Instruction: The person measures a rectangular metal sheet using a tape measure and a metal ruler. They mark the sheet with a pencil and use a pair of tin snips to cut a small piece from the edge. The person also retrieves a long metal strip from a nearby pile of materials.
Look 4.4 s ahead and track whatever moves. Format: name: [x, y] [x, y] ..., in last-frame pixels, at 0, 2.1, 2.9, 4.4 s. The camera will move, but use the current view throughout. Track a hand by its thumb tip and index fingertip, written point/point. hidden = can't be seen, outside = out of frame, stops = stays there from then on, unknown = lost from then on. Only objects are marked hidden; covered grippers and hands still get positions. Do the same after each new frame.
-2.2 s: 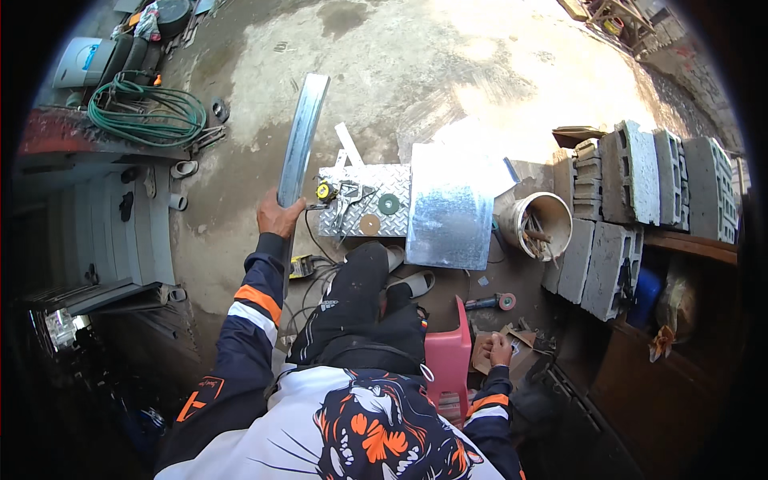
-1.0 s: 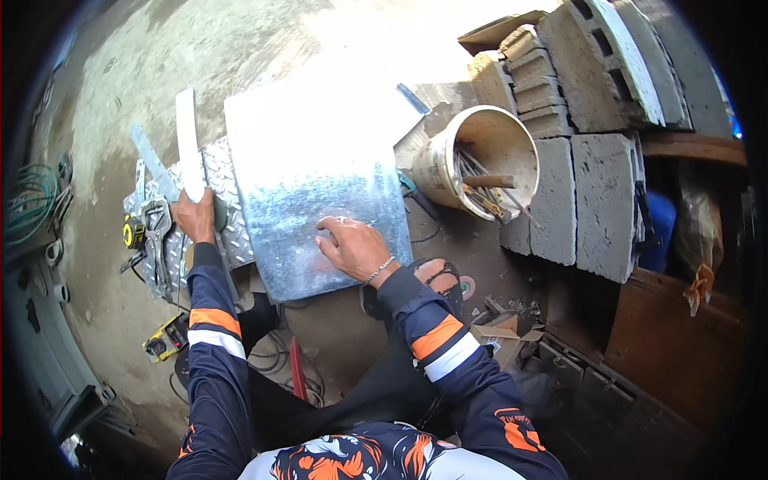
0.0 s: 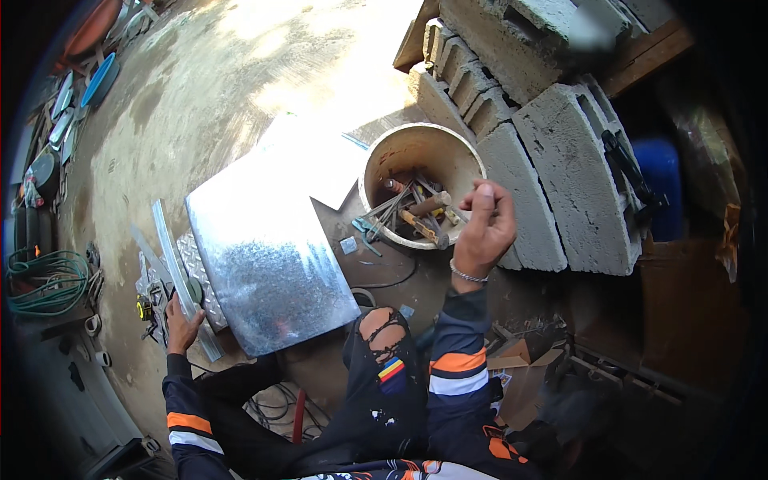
rectangular galvanized metal sheet: [266, 250] [280, 245] [261, 225] [274, 278]
left hand: [199, 316]/[172, 294] [158, 355]/[169, 351] [147, 370]/[154, 363] [357, 203]/[346, 199]
right hand: [471, 185]/[465, 181] [342, 275]/[347, 274] [353, 231]/[357, 226] [468, 194]/[473, 199]

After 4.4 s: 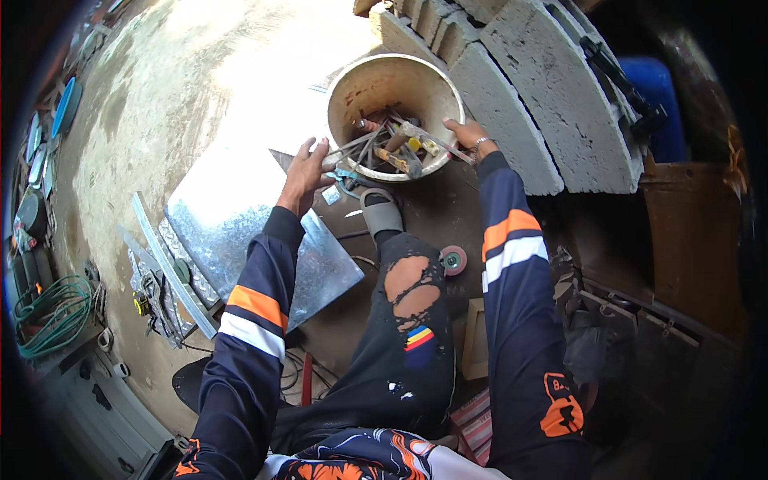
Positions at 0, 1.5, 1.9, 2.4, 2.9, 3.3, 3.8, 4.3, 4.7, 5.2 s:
rectangular galvanized metal sheet: [258, 234] [258, 234] [258, 234] [258, 234] [258, 234] [258, 234] [258, 234] [251, 245] [191, 247] [168, 197]
cream plastic tool bucket: [395, 118] [454, 177] [453, 175] stops
left hand: [314, 146]/[306, 148] [395, 259]/[385, 241] [384, 262]/[380, 253] [383, 257]/[381, 249] [375, 262]/[373, 259] [341, 251]/[342, 249] [276, 295]/[299, 296] [262, 302]/[268, 294] [177, 293]/[182, 281] [122, 251]/[125, 246]
right hand: [435, 122]/[443, 128] [444, 227]/[427, 238] [473, 216]/[474, 234] [432, 154]/[424, 174] [451, 157]/[443, 186] [486, 210]/[474, 203] [409, 330]/[413, 328] [445, 338]/[440, 338] [453, 342]/[448, 343] [443, 328]/[439, 328]

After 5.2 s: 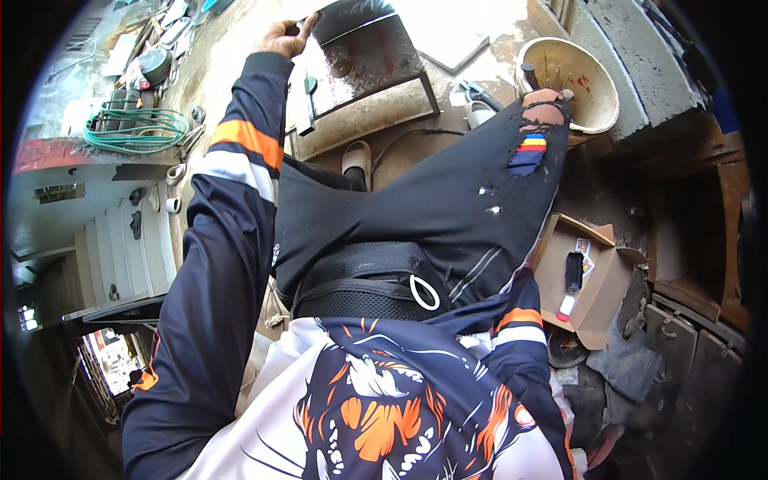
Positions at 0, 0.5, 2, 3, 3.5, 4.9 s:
rectangular galvanized metal sheet: [348, 12] [386, 82] [399, 109] stops
yellow and black tape measure: [247, 109] [247, 109] [252, 112] [400, 135] [487, 116] [510, 117]
left hand: [292, 19]/[298, 15] [370, 130]/[379, 124] [263, 105]/[248, 105] [386, 132]/[394, 140] [350, 154]/[353, 157] [350, 164]/[353, 165]
right hand: [522, 256]/[517, 257] [534, 236]/[529, 238] [421, 64]/[425, 64] [391, 143]/[388, 130] [485, 123]/[485, 126] [508, 121]/[513, 120]

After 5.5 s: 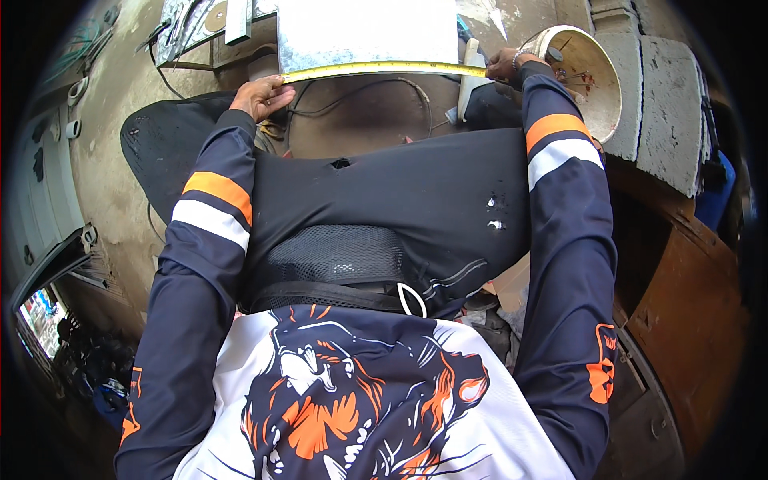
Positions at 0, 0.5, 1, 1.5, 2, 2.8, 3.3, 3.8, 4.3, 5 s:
yellow and black tape measure: [496, 71] [496, 71] [495, 72] [495, 71] [496, 72] outside outside outside outside outside
left hand: [280, 78]/[284, 79] [280, 79]/[282, 77] [277, 85]/[277, 77] [280, 88]/[282, 75] [286, 84]/[287, 76] outside outside outside outside outside
right hand: [490, 75]/[492, 74] [490, 76]/[491, 73] [490, 74]/[491, 72] [492, 77]/[497, 75] [498, 76]/[501, 75] outside outside outside outside outside

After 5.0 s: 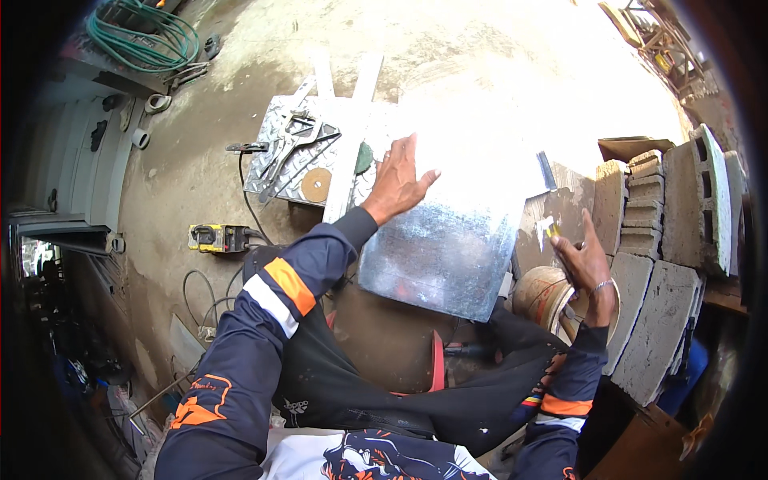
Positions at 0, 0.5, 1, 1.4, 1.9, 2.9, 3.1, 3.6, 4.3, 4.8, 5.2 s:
long silver metal bar: [353, 134] [353, 134] [353, 134] [353, 134] [355, 139] [376, 187] [389, 182] [393, 171] [341, 162] [331, 166] [344, 164]
rectangular galvanized metal sheet: [454, 206] [454, 206] [454, 206] [454, 206] [454, 206] [449, 196] [461, 197] [467, 178] [509, 203] [526, 203] [552, 202]
yellow and black tape measure: [557, 240] [383, 302] [252, 127] [265, 120] stops
left hand: [435, 175]/[414, 138] [394, 271]/[405, 259] [266, 134]/[256, 111] [261, 130]/[270, 106] [361, 177]/[336, 143] [378, 259]/[355, 226] [391, 246]/[367, 214] [388, 238]/[368, 206] [340, 228]/[307, 188] [330, 227]/[308, 189] [344, 224]/[324, 189]
right hand: [552, 237]/[585, 213] [389, 305]/[412, 255] [407, 294]/[415, 275] [418, 298]/[424, 277] [415, 300]/[425, 285] [486, 272]/[486, 284] [502, 272]/[492, 283] [502, 257]/[507, 260] [572, 268]/[564, 278] [587, 259]/[583, 280] [617, 258]/[619, 275]

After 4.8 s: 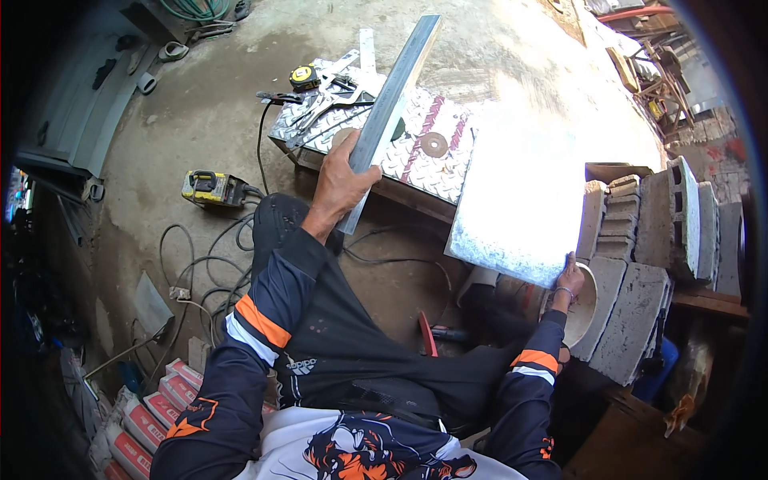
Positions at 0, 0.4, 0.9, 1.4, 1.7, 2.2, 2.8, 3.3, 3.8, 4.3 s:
long silver metal bar: [378, 122] [388, 125] [421, 191] [427, 161] [422, 131] [390, 145] [408, 150] [422, 150] [417, 158] [430, 151]
rectangular galvanized metal sheet: [522, 198] [545, 198] [542, 201] [540, 202] [529, 195] [496, 167] [461, 162] [470, 174] [471, 174] [479, 177]
left hand: [378, 169]/[357, 134] [387, 171]/[369, 139] [387, 264]/[379, 220] [412, 206]/[408, 169] [416, 180]/[403, 140] [384, 205]/[364, 170] [401, 206]/[384, 172] [420, 201]/[407, 171] [419, 212]/[399, 183] [424, 212]/[408, 188]
right hand: [572, 249]/[566, 270] [599, 247]/[599, 265] [592, 244]/[598, 260] [592, 241]/[597, 258] [574, 241]/[580, 259] [537, 220]/[546, 239] [500, 220]/[506, 236] [501, 228]/[506, 250] [506, 231]/[506, 250] [510, 237]/[517, 254]

